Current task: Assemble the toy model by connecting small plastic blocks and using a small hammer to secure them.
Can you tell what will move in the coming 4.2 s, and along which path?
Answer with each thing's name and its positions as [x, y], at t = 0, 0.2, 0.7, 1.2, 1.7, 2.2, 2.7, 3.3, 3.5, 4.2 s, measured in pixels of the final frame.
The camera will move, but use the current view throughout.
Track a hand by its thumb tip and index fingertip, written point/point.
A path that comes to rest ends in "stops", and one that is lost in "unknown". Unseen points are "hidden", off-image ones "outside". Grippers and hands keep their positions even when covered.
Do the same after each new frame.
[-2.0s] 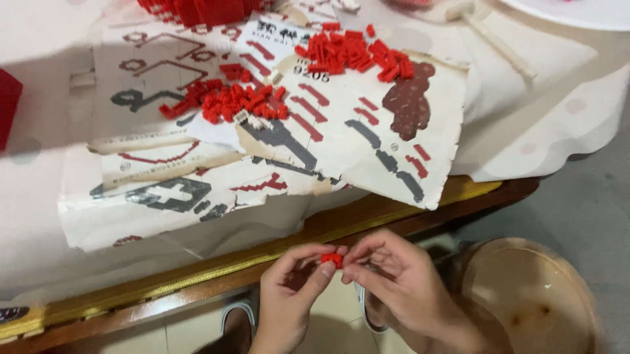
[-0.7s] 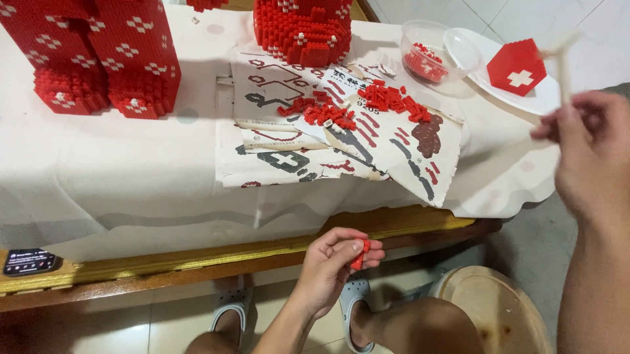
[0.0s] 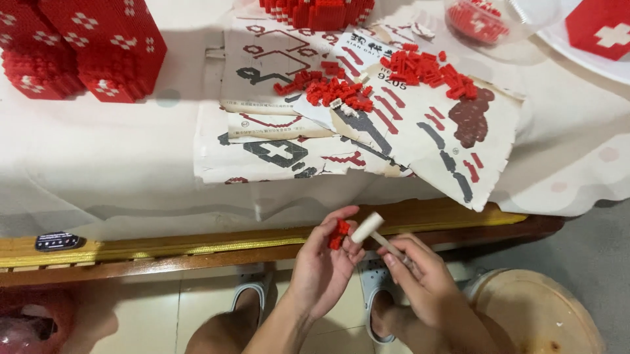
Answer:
small white toy hammer: [380, 239] [385, 238] [372, 247] [397, 247] [378, 255] [379, 264] [434, 254] [404, 251] [407, 250] [408, 227]
small red block assembly: [339, 234] [344, 236] [353, 238] [361, 240] [359, 250] [356, 252] [353, 254] [363, 257] [369, 260] [394, 273]
left hand: [335, 222]/[355, 209] [343, 221]/[361, 216] [371, 242]/[387, 229] [356, 232]/[371, 220] [358, 234]/[372, 214] [379, 251]/[373, 217] [366, 251]/[374, 222] [377, 253]/[382, 233] [380, 256]/[388, 241] [390, 265]/[399, 249]
right hand: [389, 258]/[377, 254] [394, 263]/[386, 255] [371, 255]/[375, 237] [380, 253]/[382, 242] [367, 260]/[370, 240] [371, 263]/[369, 246] [397, 260]/[387, 254] [387, 268]/[376, 261] [389, 267]/[381, 261] [399, 255]/[405, 273]

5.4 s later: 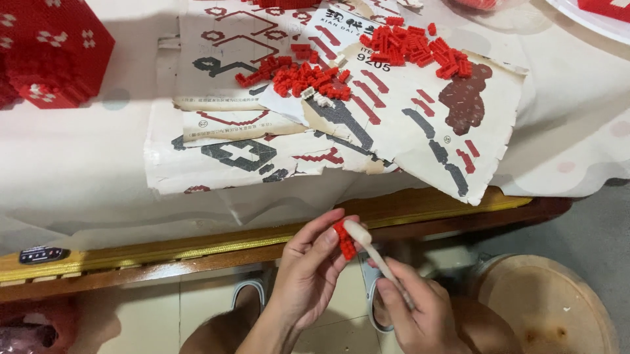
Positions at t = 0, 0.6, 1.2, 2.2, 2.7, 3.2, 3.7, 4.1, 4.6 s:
small white toy hammer: [374, 255] [401, 267] [370, 243] [359, 260] [366, 260] [382, 265] [395, 275] [380, 268] [409, 269]
small red block assembly: [345, 239] [336, 234] [339, 235] [327, 240] [329, 240] [328, 242] [333, 245] [329, 243] [325, 241]
left hand: [334, 235]/[342, 214] [324, 228]/[340, 209] [329, 227]/[345, 209] [322, 224]/[337, 215] [324, 224]/[340, 216] [323, 225]/[339, 217] [331, 227]/[342, 224] [326, 227]/[337, 222] [319, 222]/[331, 219]
right hand: [384, 284]/[372, 264] [405, 295]/[390, 271] [381, 275]/[370, 252] [372, 285]/[369, 265] [378, 286]/[368, 266] [387, 290]/[375, 273] [398, 302]/[385, 280] [392, 297]/[378, 276] [415, 295]/[394, 282]

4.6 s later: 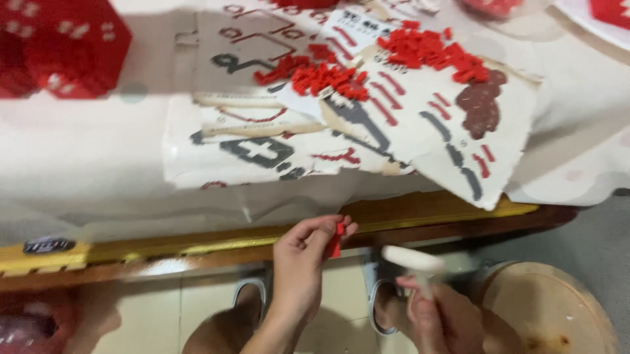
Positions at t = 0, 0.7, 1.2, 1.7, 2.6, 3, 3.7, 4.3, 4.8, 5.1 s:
small white toy hammer: [419, 272] [429, 276] [396, 249] [370, 241] [450, 235] [444, 271] [453, 293] [446, 268] [451, 301] [427, 308]
small red block assembly: [336, 241] [333, 240] [336, 238] [331, 238] [336, 236] [387, 258] [394, 263] [387, 252] stops
left hand: [331, 222]/[341, 219] [325, 224]/[332, 222] [328, 223]/[335, 223] [324, 224]/[333, 222] [327, 226]/[338, 225] [377, 262]/[382, 236] [387, 274]/[389, 254] [382, 262]/[382, 254] stops
right hand: [425, 298]/[403, 285] [402, 290]/[392, 276] [399, 290]/[363, 284] [391, 279]/[383, 270] [406, 269]/[399, 271] [395, 270]/[384, 255] [406, 277]/[400, 263] [409, 264]/[401, 251] [396, 275]/[398, 245] [387, 274]/[394, 252]

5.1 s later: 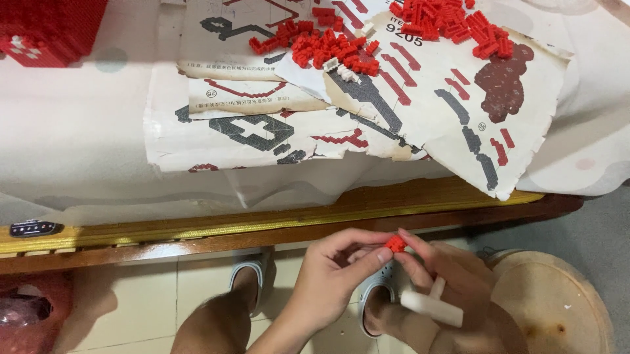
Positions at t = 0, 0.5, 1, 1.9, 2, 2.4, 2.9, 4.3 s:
small white toy hammer: [434, 301] [465, 270] [465, 249] [436, 237] [446, 232] [443, 232] [431, 233] [452, 245]
left hand: [388, 256]/[391, 240] [389, 252]/[387, 225] [389, 259]/[399, 231] [396, 263]/[403, 242] [390, 258]/[396, 237] [392, 259]/[392, 237] [398, 259]/[384, 265] [390, 250]/[401, 250]
right hand: [392, 264]/[400, 242] [401, 250]/[395, 236] [402, 246]/[399, 232] [391, 263]/[420, 265] [404, 254]/[395, 248] [398, 248]/[392, 247] [401, 248]/[398, 261] [398, 257]/[393, 240]

